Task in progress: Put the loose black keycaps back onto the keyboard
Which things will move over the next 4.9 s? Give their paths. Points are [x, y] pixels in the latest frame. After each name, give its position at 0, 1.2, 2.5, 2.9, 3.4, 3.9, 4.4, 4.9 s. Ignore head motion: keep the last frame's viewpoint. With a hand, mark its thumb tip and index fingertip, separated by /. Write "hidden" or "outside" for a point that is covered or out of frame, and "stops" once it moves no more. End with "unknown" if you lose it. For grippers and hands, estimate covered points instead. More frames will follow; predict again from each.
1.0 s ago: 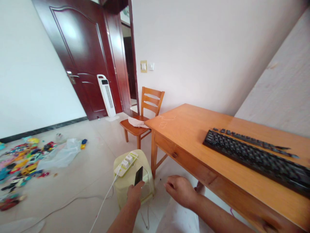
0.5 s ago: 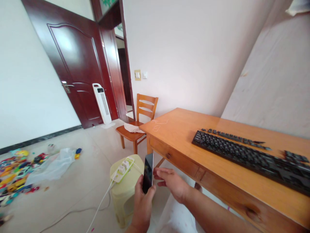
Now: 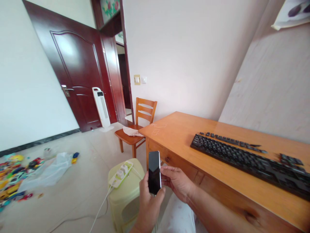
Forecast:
black smartphone: [155, 172] [159, 174] [161, 174] [161, 175] [165, 180] [166, 181] [163, 178] [158, 177]
left hand: [160, 187]/[149, 172] [160, 188]/[149, 171] [162, 187]/[152, 170] [162, 189]/[152, 172] [162, 195]/[155, 178] [163, 196]/[156, 179] [161, 192]/[153, 176] [158, 190]/[149, 174]
right hand: [161, 169]/[158, 173] [167, 165]/[163, 172] [161, 185]/[162, 176] [166, 173]/[167, 167] [171, 163]/[170, 161] [171, 163]/[172, 164] [174, 165]/[172, 165] [173, 174]/[170, 173]

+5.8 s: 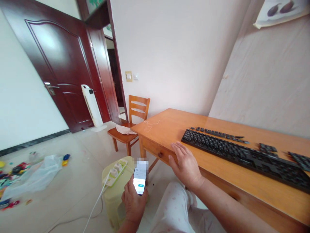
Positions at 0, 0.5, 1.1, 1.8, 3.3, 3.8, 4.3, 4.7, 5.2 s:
black smartphone: [140, 177] [144, 169] [152, 164] [154, 165] [159, 168] [155, 167] stops
left hand: [141, 187]/[133, 176] [147, 180]/[136, 168] [155, 176]/[141, 163] [156, 176]/[144, 162] [159, 182]/[150, 168] [158, 178]/[145, 164] stops
right hand: [172, 157]/[170, 146] [168, 165]/[164, 154] [154, 176]/[153, 173] [156, 175]/[155, 172] unknown

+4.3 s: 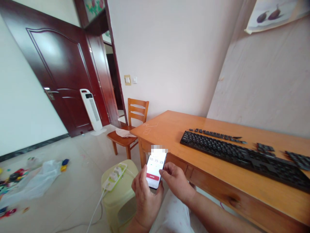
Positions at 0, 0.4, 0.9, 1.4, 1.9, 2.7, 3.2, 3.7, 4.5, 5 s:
black smartphone: [155, 170] [155, 170] [155, 170] [155, 171] [140, 179] [128, 190] [132, 182] stops
left hand: [158, 180]/[145, 167] [158, 180]/[146, 168] [158, 180]/[146, 168] [157, 180]/[145, 168] [141, 190]/[132, 179] [129, 201]/[121, 192] [134, 191]/[126, 183] unknown
right hand: [161, 171]/[162, 173] [160, 171]/[161, 173] [161, 172]/[162, 175] [161, 175]/[160, 174] [162, 175]/[159, 176] [161, 177]/[158, 176] [161, 179]/[159, 176] [161, 179]/[158, 176] [161, 181]/[159, 177] [162, 181]/[160, 177]

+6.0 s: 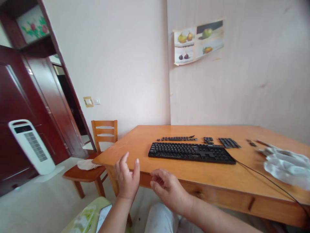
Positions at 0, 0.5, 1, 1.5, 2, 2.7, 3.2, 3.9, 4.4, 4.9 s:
small black keycap: [163, 138] [163, 138] [163, 138] [163, 138] [163, 138] [164, 138] [165, 137] [159, 146] [157, 150] [157, 150]
left hand: [137, 162]/[128, 153] [147, 129]/[144, 128] [147, 127]/[145, 128] [150, 129]/[149, 134] stops
right hand: [154, 185]/[150, 179] [182, 156]/[179, 153] [185, 135]/[185, 137] [176, 135]/[176, 137] [166, 137]/[166, 138] [163, 139]/[165, 139] [166, 138]/[167, 137] [160, 147]/[161, 148] [159, 152]/[160, 154] [158, 152]/[160, 154]

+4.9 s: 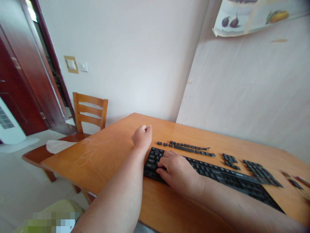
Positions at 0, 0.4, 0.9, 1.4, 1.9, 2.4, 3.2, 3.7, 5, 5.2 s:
right hand: [159, 170]/[162, 173] [159, 170]/[162, 173] [162, 170]/[163, 173] [161, 171]/[162, 174] [160, 170]/[163, 174] [160, 170]/[164, 175] [165, 172]/[164, 177] [166, 179]/[163, 177] [165, 169]/[165, 178] [163, 171]/[164, 176]

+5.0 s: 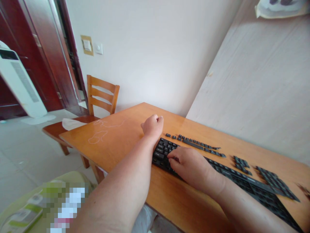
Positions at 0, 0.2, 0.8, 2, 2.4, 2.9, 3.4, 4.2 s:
small black keycap: [169, 159] [168, 159] [166, 158] [176, 142] [186, 128] [186, 127] [186, 128] [170, 157]
left hand: [160, 117]/[158, 124] [161, 117]/[158, 124] [161, 118]/[158, 124] [167, 117]/[163, 124] [185, 125]/[186, 127] [185, 127]/[184, 126] [186, 128]/[183, 128] [174, 118]/[172, 122]
right hand: [173, 160]/[172, 168] [171, 161]/[171, 166] [168, 160]/[168, 163] [177, 145]/[177, 144] [187, 132]/[188, 132] [187, 132]/[187, 128] [188, 131]/[186, 130] [172, 159]/[172, 160]

